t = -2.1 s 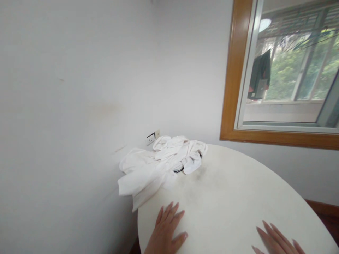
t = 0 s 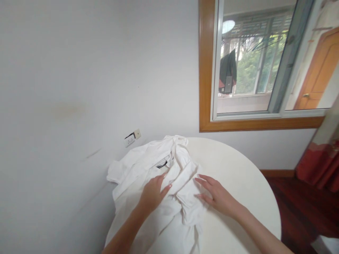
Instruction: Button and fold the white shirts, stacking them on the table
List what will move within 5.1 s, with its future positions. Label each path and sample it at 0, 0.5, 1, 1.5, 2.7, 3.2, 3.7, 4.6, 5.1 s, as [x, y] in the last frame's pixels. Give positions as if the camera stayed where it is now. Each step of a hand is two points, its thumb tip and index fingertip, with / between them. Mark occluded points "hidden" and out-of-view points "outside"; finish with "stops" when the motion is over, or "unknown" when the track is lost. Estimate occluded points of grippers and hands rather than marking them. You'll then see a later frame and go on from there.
white button-up shirt: [172, 208] [189, 217] [208, 213] [210, 213] [192, 200] [193, 202] [192, 201] [187, 201] [194, 202]
left hand: [169, 184]/[167, 174] [183, 198]/[186, 197] [193, 179]/[193, 166] [196, 178]/[198, 179] [159, 138]/[160, 131] [188, 151]/[192, 147] [173, 162]/[173, 154] [158, 138]/[154, 135] [190, 160]/[192, 152]
right hand: [202, 195]/[196, 180] [212, 183]/[206, 180] [251, 173]/[245, 171] [232, 192]/[224, 194] [248, 166]/[244, 169] [199, 162]/[196, 150] [209, 152]/[210, 152] [224, 139]/[232, 145] [225, 144]/[228, 150]

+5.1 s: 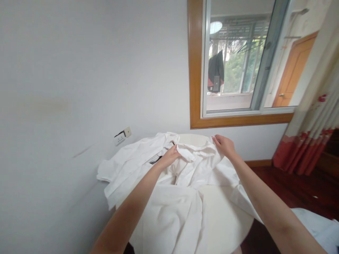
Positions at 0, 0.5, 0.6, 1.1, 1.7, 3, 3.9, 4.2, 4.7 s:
white button-up shirt: [186, 190] [188, 192] [189, 192] [180, 177] [188, 191] [190, 198] [192, 202] [191, 203] [192, 210]
left hand: [182, 154]/[184, 146] [180, 164]/[178, 162] [179, 163]/[178, 163] [166, 145]/[163, 146] [171, 161]/[173, 155] [169, 168]/[167, 172] [171, 200]/[167, 177] [159, 197]/[150, 178] [147, 230]/[150, 207]
right hand: [213, 138]/[216, 144] [218, 157]/[214, 150] [221, 162]/[217, 156] [223, 142]/[221, 141] [206, 164]/[199, 162] [231, 179]/[228, 177] [191, 192]/[187, 192] [201, 183]/[193, 180] [201, 201]/[188, 195]

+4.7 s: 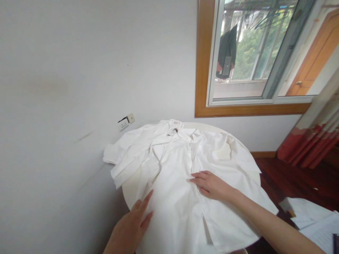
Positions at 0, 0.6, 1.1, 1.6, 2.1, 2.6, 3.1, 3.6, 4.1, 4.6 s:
white button-up shirt: [193, 194] [196, 190] [197, 190] [195, 185] [193, 185] [193, 189] [192, 188] [195, 188] stops
left hand: [151, 209]/[153, 189] [185, 160]/[182, 152] [183, 156]/[182, 153] [186, 152]/[185, 147] [188, 160]/[186, 153] [182, 150]/[182, 150] [182, 158]/[183, 151] [186, 156]/[187, 150] [181, 156]/[182, 149] [178, 159]/[176, 153]
right hand: [203, 186]/[191, 180] [214, 166]/[212, 158] [210, 156]/[208, 152] [198, 151]/[200, 147] [196, 162]/[198, 154] [200, 152]/[199, 151] [194, 163]/[195, 156] [197, 158]/[196, 152] [197, 158]/[196, 153] [204, 156]/[206, 150]

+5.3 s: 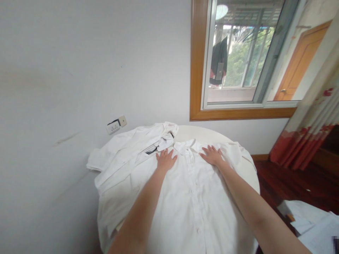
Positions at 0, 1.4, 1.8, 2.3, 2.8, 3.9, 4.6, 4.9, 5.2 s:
left hand: [177, 156]/[173, 150] [182, 170]/[179, 161] [184, 156]/[185, 152] [185, 158]/[185, 156] [180, 155]/[183, 153] [179, 157]/[178, 153] [184, 159]/[186, 155] [183, 159]/[185, 157] [179, 159]/[184, 158]

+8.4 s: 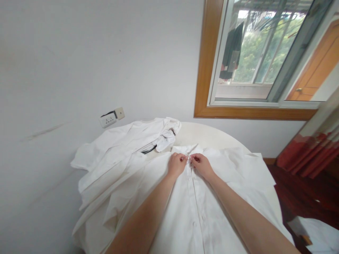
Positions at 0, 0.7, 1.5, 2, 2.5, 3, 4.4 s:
right hand: [191, 159]/[189, 160] [191, 159]/[188, 159] [190, 161]/[188, 160] [191, 163]/[189, 159] [190, 162]/[189, 160] [191, 163]/[188, 167] [189, 157]/[189, 163]

